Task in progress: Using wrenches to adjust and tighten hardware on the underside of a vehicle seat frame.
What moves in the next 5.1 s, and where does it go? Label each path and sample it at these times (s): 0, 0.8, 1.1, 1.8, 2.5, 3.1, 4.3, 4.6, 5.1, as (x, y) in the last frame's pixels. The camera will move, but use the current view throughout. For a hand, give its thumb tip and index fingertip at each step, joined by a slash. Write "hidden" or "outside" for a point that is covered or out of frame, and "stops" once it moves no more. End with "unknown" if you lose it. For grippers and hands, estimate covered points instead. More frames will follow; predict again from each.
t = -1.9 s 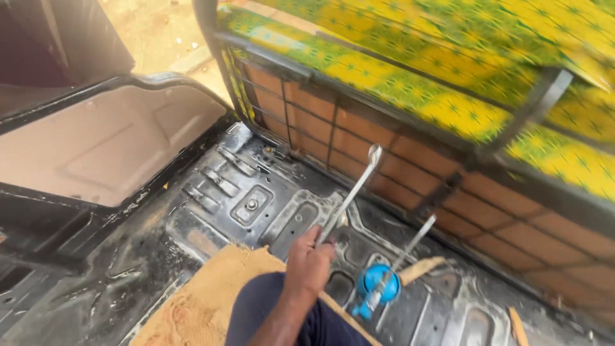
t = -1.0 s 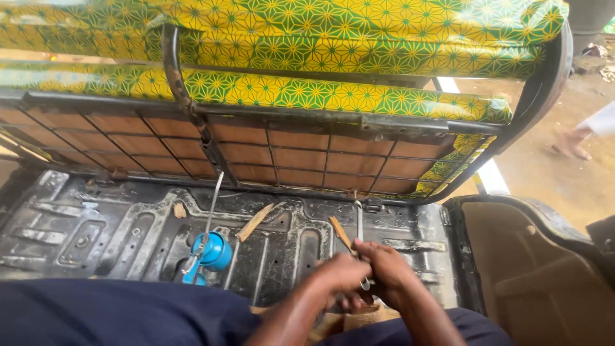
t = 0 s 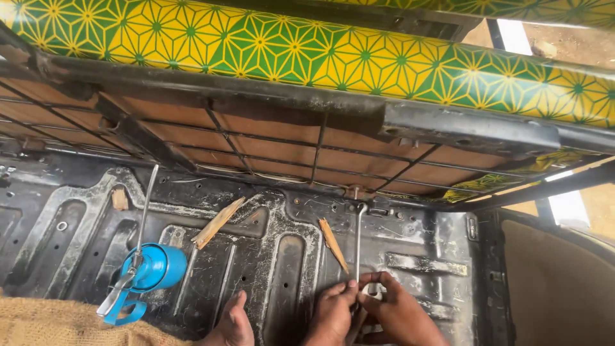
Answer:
offset ring wrench: (357, 264) (348, 261) (343, 260) (348, 260) (351, 261) (347, 268) (365, 245) (360, 253) (343, 264)
open-ended wrench: (365, 309) (425, 241) (400, 255) (392, 246) (396, 248) (407, 242) (392, 238) (400, 247) (404, 243)
left hand: (353, 282)/(362, 289) (342, 262)/(351, 283) (335, 266)/(339, 277) (354, 261)/(349, 239) (362, 268)/(356, 241) (357, 287)/(345, 241) (376, 240)/(374, 246) (372, 243)/(373, 246) (352, 280)/(340, 238)
right hand: (360, 292)/(362, 285) (420, 230)/(421, 221) (391, 239)/(396, 224) (379, 237)/(390, 218) (390, 236)/(395, 218) (395, 223)/(391, 224) (386, 235)/(395, 212) (392, 232)/(399, 218) (391, 223)/(387, 227)

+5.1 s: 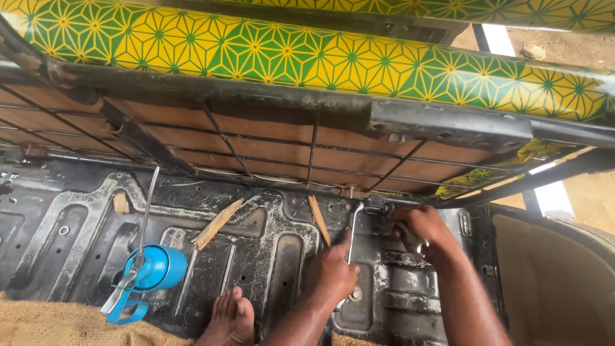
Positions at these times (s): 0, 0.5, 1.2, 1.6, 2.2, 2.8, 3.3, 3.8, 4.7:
offset ring wrench: (349, 254) (373, 189) (356, 252) (377, 217) (351, 251) (360, 250) (355, 247) (364, 229) (372, 184)
open-ended wrench: (408, 234) (392, 239) (418, 234) (409, 240) (411, 228) (409, 236) (418, 224) (411, 234) (392, 235)
left hand: (358, 269)/(346, 229) (376, 183)/(379, 191) (362, 263)/(354, 229) (373, 191)/(380, 201) (365, 258)/(346, 229) (370, 259)/(361, 233) (369, 265)/(349, 234) (376, 216)/(372, 218) (382, 182)/(379, 194)
right hand: (395, 214)/(392, 218) (388, 230)/(398, 210) (401, 218)/(400, 226) (403, 223)/(411, 211) (394, 214)/(395, 222) (401, 218)/(399, 223) (397, 208)/(398, 211) (402, 214)/(410, 206) (390, 224)/(398, 209)

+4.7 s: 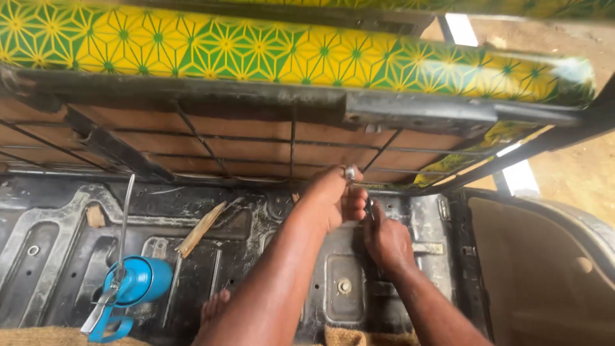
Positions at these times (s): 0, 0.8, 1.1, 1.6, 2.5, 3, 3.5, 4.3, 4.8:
offset ring wrench: (350, 181) (338, 246) (339, 248) (339, 249) (343, 242) (343, 249) (343, 247) stops
open-ended wrench: (374, 229) (394, 225) (402, 218) (397, 214) (408, 208) (394, 236) (391, 227) (404, 216) (397, 230)
left hand: (359, 178)/(357, 190) (347, 237)/(329, 216) (347, 235)/(332, 216) stops
right hand: (371, 218)/(378, 203) (375, 208)/(376, 217) (380, 202)/(382, 209) (379, 203)/(380, 208) (383, 201)/(383, 203) (383, 216)/(390, 207) (372, 214)/(376, 209) (383, 211)/(379, 212) (383, 213)/(378, 214)

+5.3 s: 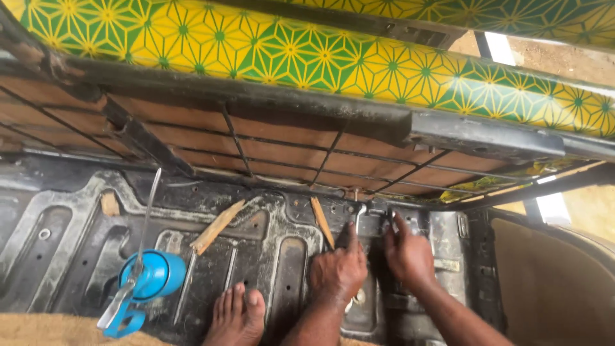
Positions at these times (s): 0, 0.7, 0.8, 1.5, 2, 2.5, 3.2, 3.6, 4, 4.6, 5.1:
open-ended wrench: (397, 240) (396, 244) (403, 243) (400, 243) (395, 238) (411, 235) (407, 242) (411, 242) (395, 240) (411, 243) (395, 238)
right hand: (389, 232)/(398, 218) (389, 234)/(398, 217) (395, 228)/(401, 224) (393, 228)/(395, 222) (389, 235)/(399, 217) (397, 225)/(392, 220) (391, 225)/(396, 224) (398, 223)/(397, 219) (388, 233)/(392, 221) (399, 229)/(400, 219) (385, 234)/(395, 214)

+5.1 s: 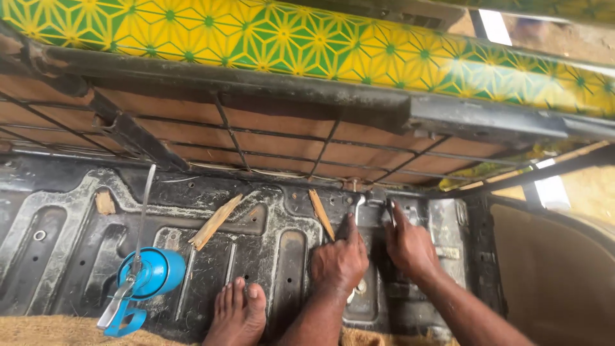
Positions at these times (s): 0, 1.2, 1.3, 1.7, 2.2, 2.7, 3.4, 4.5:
open-ended wrench: (397, 233) (417, 223) (402, 236) (409, 235) (407, 236) (399, 236) (399, 238) (387, 285)
right hand: (387, 228)/(396, 208) (403, 221)/(391, 216) (392, 227)/(392, 214) (401, 229)/(400, 215) (395, 229)/(408, 207) (387, 226)/(389, 214) (390, 231)/(397, 213) (390, 200)/(388, 207)

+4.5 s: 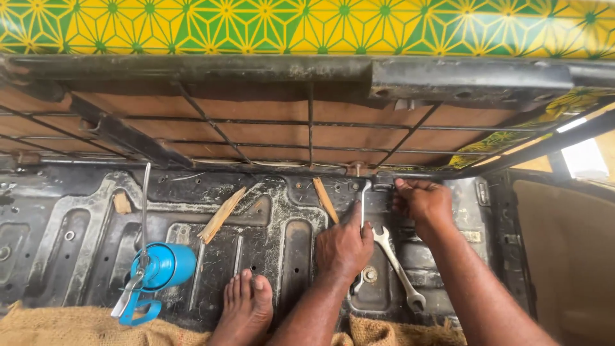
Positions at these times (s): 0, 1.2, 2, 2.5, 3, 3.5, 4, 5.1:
left hand: (367, 224)/(354, 199) (370, 214)/(361, 183) (369, 210)/(359, 183) (369, 211)/(359, 183) (371, 204)/(361, 184) (369, 192)/(357, 187) stops

